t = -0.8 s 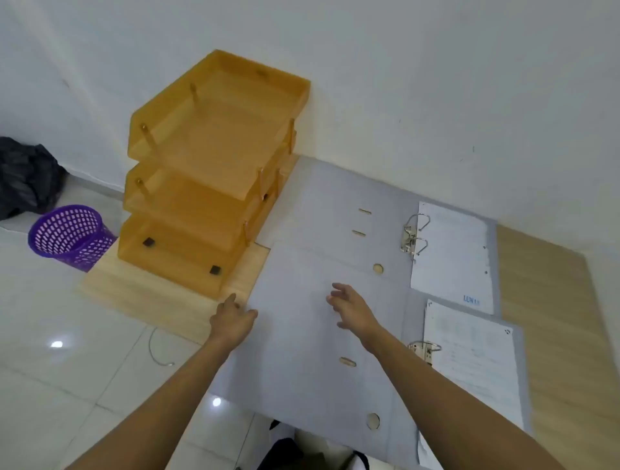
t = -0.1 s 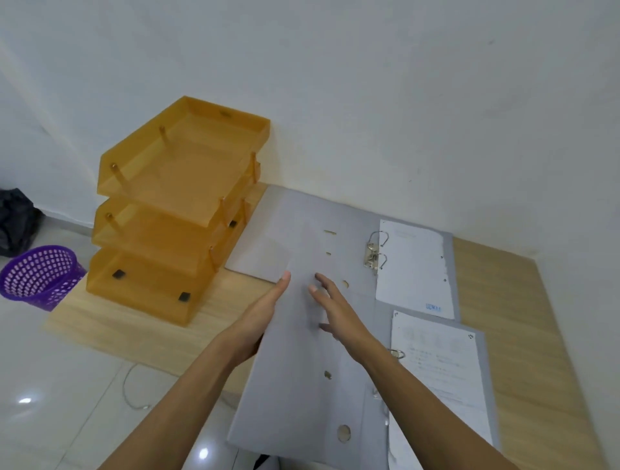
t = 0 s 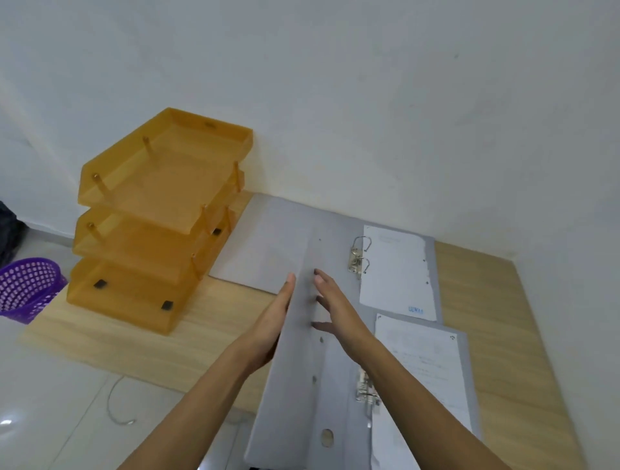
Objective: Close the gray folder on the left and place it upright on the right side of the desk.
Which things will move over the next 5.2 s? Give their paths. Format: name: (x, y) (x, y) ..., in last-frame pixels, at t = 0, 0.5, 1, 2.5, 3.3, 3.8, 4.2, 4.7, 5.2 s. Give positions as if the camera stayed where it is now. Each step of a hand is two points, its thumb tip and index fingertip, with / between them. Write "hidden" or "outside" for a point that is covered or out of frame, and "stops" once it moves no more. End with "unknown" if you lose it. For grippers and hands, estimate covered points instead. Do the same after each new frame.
gray lever arch folder: (339, 378) (377, 380) (385, 389) (463, 360) (526, 318) (537, 291) (536, 277) (536, 274) (552, 298)
left hand: (298, 276)/(320, 280) (387, 353)/(358, 327) (396, 380)/(373, 373) (564, 358)/(552, 343) (606, 373)/(581, 294) (613, 335)/(592, 272) (609, 317)/(590, 266) (583, 318)/(572, 292) (454, 319)/(452, 315)
right hand: (316, 275)/(315, 267) (446, 335)/(445, 319) (473, 396)/(477, 370) (575, 332)/(553, 312) outside outside (617, 335)/outside (615, 339)/(619, 316) (515, 324)/(501, 319)

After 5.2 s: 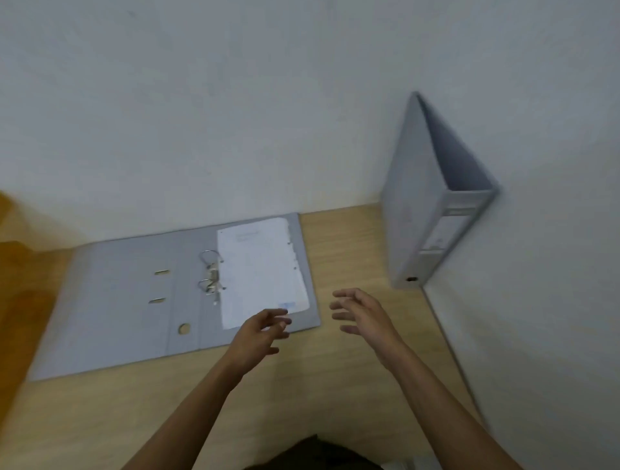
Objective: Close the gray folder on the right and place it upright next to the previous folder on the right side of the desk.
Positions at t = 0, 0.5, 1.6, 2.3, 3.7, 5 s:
gray lever arch folder: (184, 291) (184, 291) (222, 314) (169, 339) (259, 327) (308, 264)
left hand: (282, 321)/(287, 313) (131, 355)/(140, 344) (75, 364)/(43, 372) outside (205, 348)/(184, 345) (321, 286)/(311, 255)
right hand: (341, 298)/(332, 297) (191, 337)/(188, 338) (120, 357)/(132, 338) (8, 349)/(35, 331) (233, 347)/(250, 308) (323, 259)/(333, 221)

